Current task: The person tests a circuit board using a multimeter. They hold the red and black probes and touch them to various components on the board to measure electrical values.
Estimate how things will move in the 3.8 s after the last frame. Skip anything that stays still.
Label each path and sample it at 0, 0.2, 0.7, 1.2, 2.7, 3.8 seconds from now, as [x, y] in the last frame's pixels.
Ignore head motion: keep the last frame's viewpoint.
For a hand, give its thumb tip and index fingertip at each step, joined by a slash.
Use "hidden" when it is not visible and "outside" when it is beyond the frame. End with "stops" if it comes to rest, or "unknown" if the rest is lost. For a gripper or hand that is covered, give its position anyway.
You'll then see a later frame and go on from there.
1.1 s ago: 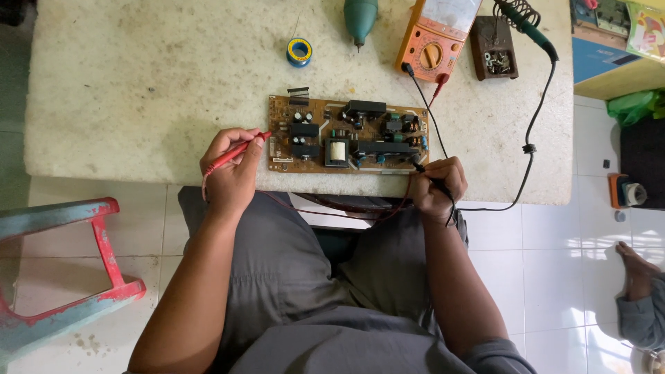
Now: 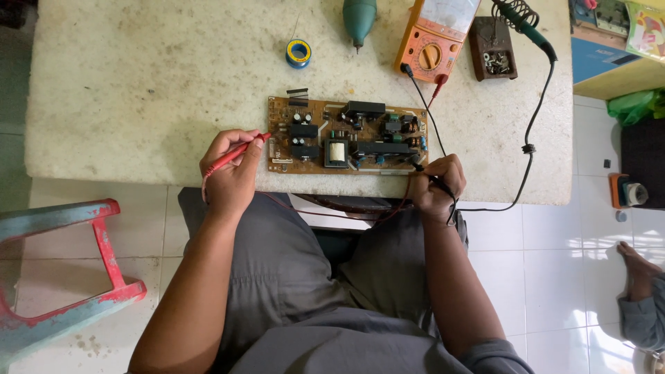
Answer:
black multimeter probe: [433, 179] [433, 179] [434, 179] [433, 179] [490, 159] [487, 162]
left hand: [257, 140]/[250, 141] [257, 140]/[251, 141] [259, 145]/[250, 148] [257, 146]/[251, 147] [243, 140]/[239, 140] [237, 141]/[236, 140]
right hand: [429, 172]/[430, 177] [429, 172]/[430, 176] [429, 172]/[430, 176] [430, 173]/[431, 176] [478, 160]/[483, 155] [441, 173]/[441, 163]

